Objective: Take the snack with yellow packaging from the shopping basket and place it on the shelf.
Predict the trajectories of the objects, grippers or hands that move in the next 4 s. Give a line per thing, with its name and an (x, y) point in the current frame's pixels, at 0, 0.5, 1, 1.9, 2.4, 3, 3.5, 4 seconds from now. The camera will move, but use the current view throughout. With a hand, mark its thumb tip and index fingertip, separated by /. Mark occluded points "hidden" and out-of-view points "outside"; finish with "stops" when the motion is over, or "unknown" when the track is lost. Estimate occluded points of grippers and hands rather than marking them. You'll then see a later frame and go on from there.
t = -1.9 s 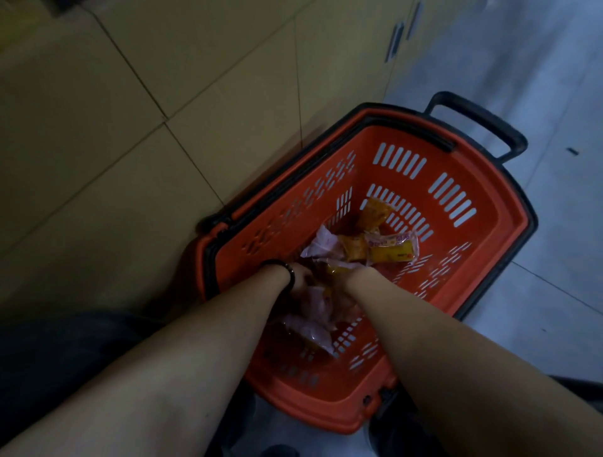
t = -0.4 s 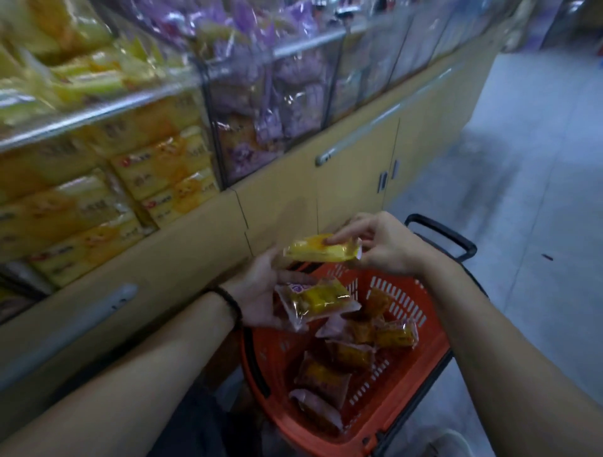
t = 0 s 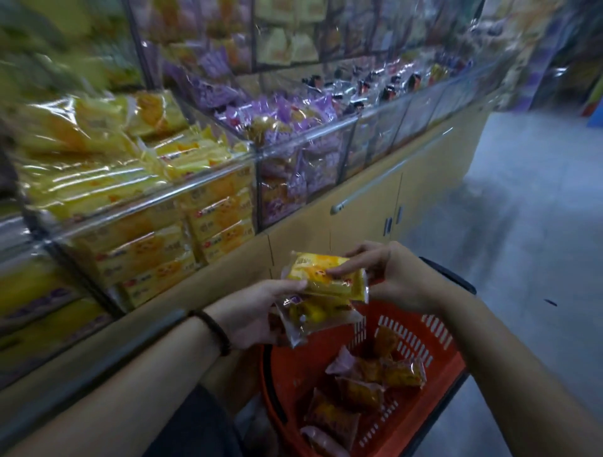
yellow cartoon snack packet: (325, 273) (295, 235) (216, 91) (173, 70) (153, 106) stops
clear-wrapped yellow toast roll: (318, 314) (274, 267) (213, 186) outside outside outside outside outside
left hand: (312, 286)/(314, 289) (288, 223)/(293, 237) (190, 63)/(220, 162) outside outside outside outside outside
right hand: (348, 295)/(330, 272) (330, 210)/(318, 189) (236, 59)/(256, 70) (189, 60)/(190, 53) (146, 77)/(159, 73) outside outside outside

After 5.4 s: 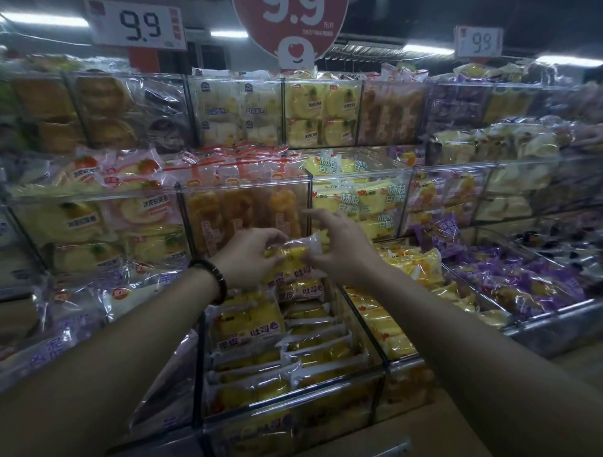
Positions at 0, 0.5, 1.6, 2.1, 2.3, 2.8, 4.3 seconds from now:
clear-wrapped yellow toast roll: (294, 259) (299, 275) (300, 294) stops
left hand: (284, 255)/(289, 237) (281, 287)/(267, 258) (318, 258)/(318, 254) (540, 376)/(527, 366) outside outside outside
right hand: (301, 254)/(304, 212) (311, 276)/(306, 256) (333, 258)/(330, 257) (535, 358)/(526, 354) (584, 453)/(577, 452) outside outside

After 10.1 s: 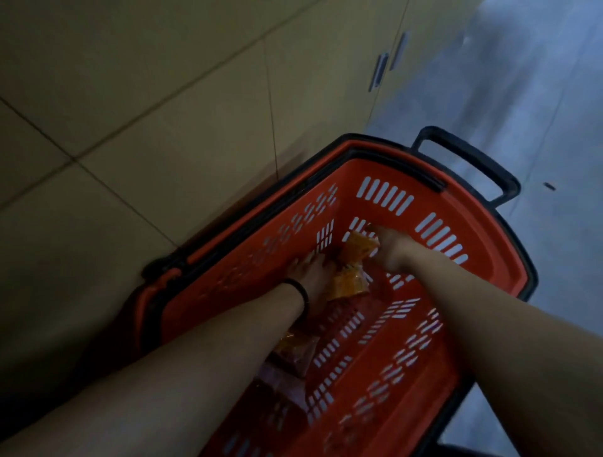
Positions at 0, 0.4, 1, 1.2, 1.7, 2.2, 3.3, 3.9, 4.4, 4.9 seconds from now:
yellow cartoon snack packet: (358, 248) (353, 255) (348, 245) (343, 238) (361, 137) hidden hidden hidden hidden hidden
yellow cartoon snack packet: (347, 283) (351, 281) (350, 284) (340, 287) (279, 256) hidden hidden hidden hidden hidden
left hand: (330, 293)/(333, 263) (340, 270)/(335, 250) (342, 288)/(344, 264) (331, 291)/(328, 275) (258, 261)/(260, 250) unknown
right hand: (362, 256)/(365, 232) (360, 258)/(365, 236) (350, 237)/(355, 234) (353, 217)/(348, 205) (390, 89)/(368, 77) unknown

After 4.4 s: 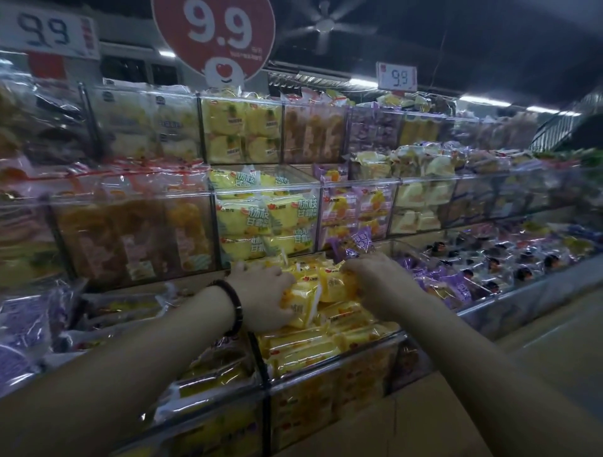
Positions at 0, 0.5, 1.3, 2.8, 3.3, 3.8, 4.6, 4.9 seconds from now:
yellow cartoon snack packet: (300, 297) (293, 292) stops
left hand: (297, 308)/(295, 279) (298, 304)/(286, 267) (431, 362)/(417, 347) outside unknown
right hand: (362, 290)/(344, 270) (349, 300)/(325, 264) (413, 326)/(412, 323) outside unknown

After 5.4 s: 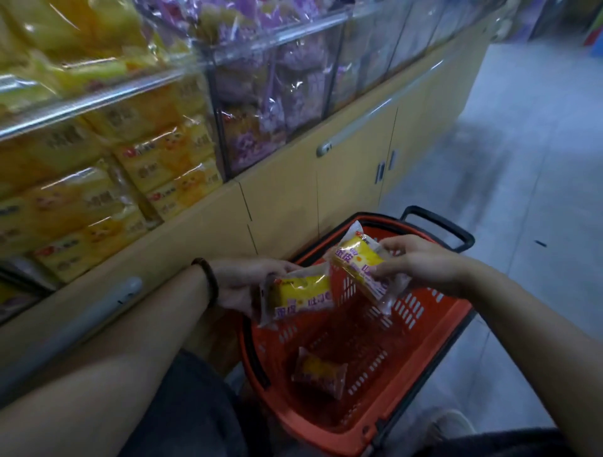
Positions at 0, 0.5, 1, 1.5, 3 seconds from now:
clear-wrapped yellow toast roll: (366, 265) (363, 222) (137, 165) hidden outside
clear-wrapped yellow toast roll: (298, 294) (288, 273) hidden hidden hidden
left hand: (293, 279)/(309, 280) (284, 276)/(294, 275) outside unknown
right hand: (368, 272)/(372, 267) (373, 231)/(367, 219) (192, 209)/(149, 154) unknown

